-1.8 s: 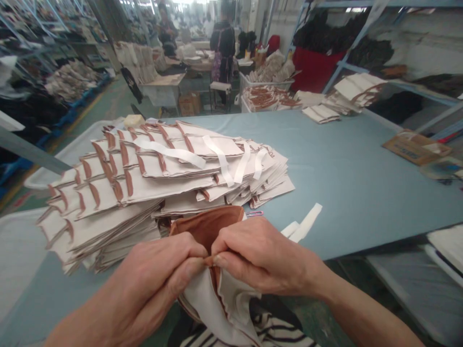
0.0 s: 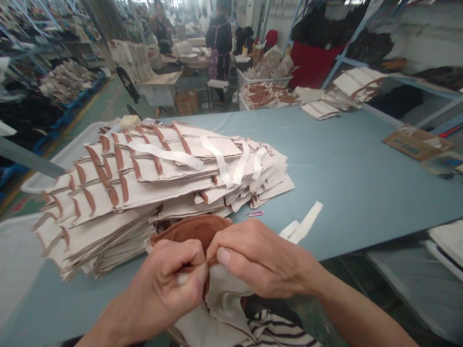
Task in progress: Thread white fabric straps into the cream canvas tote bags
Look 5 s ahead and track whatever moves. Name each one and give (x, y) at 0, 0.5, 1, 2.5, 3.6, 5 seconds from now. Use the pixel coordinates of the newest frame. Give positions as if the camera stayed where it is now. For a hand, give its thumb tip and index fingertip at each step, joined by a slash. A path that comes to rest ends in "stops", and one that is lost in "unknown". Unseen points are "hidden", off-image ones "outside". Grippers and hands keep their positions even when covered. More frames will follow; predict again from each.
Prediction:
cream canvas tote bag with brown lining: (213, 289) (211, 294) (212, 295) (203, 296) (201, 285) (200, 295)
left hand: (199, 260)/(185, 287) (199, 258)/(189, 285) (202, 265)/(194, 292) (201, 264)/(183, 294) (187, 255)/(197, 256) (189, 255)/(186, 277)
right hand: (219, 253)/(220, 274) (204, 256)/(228, 266) (204, 271)/(225, 275) (204, 281)/(222, 287) (231, 222)/(235, 236) (193, 254)/(198, 259)

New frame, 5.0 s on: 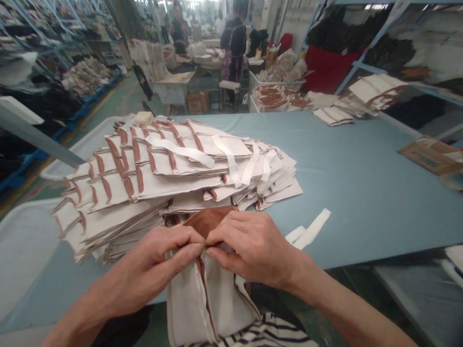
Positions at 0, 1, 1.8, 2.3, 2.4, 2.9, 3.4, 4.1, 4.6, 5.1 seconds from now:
cream canvas tote bag with brown lining: (211, 284) (212, 288) (209, 283) (209, 283) (208, 284) (225, 279) (237, 282) (234, 281) (243, 281) (243, 280)
left hand: (201, 247)/(197, 267) (201, 258)/(202, 273) (189, 243)/(193, 254) (192, 242)/(198, 252) (191, 245)/(199, 253) (207, 233)/(209, 245) (208, 250)/(224, 248) (201, 255)/(222, 249) (208, 262)/(225, 254) (212, 250)/(224, 251)
right hand: (207, 245)/(210, 251) (216, 242)/(212, 254) (207, 236)/(209, 244) (207, 242)/(204, 245) (208, 245)/(203, 248) (225, 245)/(225, 246) (224, 250)/(225, 249) (226, 235)/(228, 253) (229, 243)/(245, 256) (230, 255)/(243, 258)

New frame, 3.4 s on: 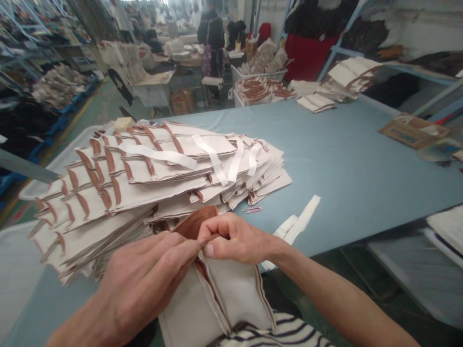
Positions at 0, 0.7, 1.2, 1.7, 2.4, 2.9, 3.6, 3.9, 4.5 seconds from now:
cream canvas tote bag with brown lining: (216, 287) (212, 287) (221, 286) (217, 286) (206, 291) (209, 284) (211, 287) stops
left hand: (185, 258)/(201, 253) (181, 263)/(199, 255) (185, 271)/(204, 259) (188, 258)/(198, 258) (201, 239)/(189, 268) (195, 245)/(195, 263) (193, 234)/(193, 252) (195, 244)/(185, 268) (193, 236)/(181, 264)
right hand: (201, 256)/(204, 254) (194, 243)/(208, 257) (198, 250)/(225, 258) (197, 264)/(221, 262) (199, 266)/(216, 272) (203, 253)/(209, 257) (198, 244)/(207, 248) (197, 268)/(211, 267) (199, 254)/(207, 263)

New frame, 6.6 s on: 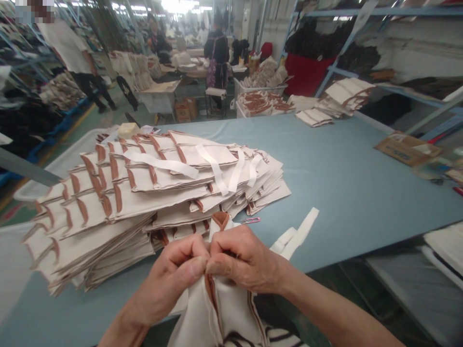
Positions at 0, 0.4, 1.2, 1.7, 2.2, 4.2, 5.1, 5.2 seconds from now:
cream canvas tote bag with brown lining: (217, 301) (219, 300) (221, 284) (211, 274) (214, 266) (190, 297) (192, 293) (192, 292)
left hand: (203, 256)/(196, 274) (206, 257)/(197, 275) (191, 221)/(191, 243) (208, 235)/(197, 239) (205, 225)/(197, 237) (168, 250)/(171, 262) (175, 254)/(186, 259) (173, 257)/(189, 255)
right hand: (201, 268)/(225, 271) (205, 269)/(227, 269) (236, 238)/(246, 245) (229, 206)/(235, 214) (228, 204)/(233, 212) (190, 254)/(197, 256) (198, 254)/(208, 253) (198, 256)/(209, 254)

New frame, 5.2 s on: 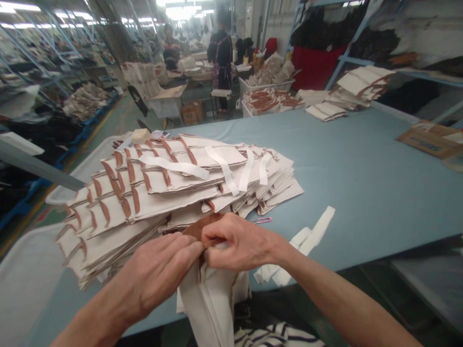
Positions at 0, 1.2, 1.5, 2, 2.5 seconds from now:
cream canvas tote bag with brown lining: (210, 291) (198, 287) (192, 294) (191, 293) (197, 286)
left hand: (189, 257)/(205, 254) (197, 259)/(178, 278) (197, 251)/(181, 264) (181, 256)/(178, 282) (201, 264)/(169, 293)
right hand: (213, 256)/(224, 254) (208, 272)/(226, 278) (189, 282)/(212, 285) (193, 268)/(213, 282) (192, 280)/(218, 293)

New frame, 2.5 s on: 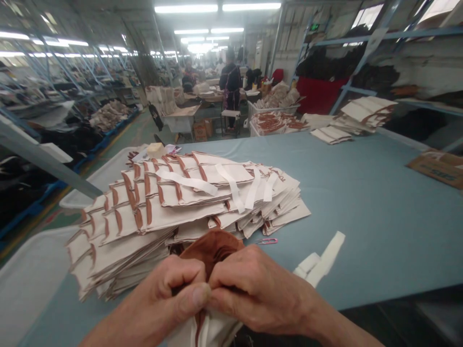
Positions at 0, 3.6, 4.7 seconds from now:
right hand: (204, 295)/(227, 313) (229, 276)/(236, 290) (251, 289)/(253, 300)

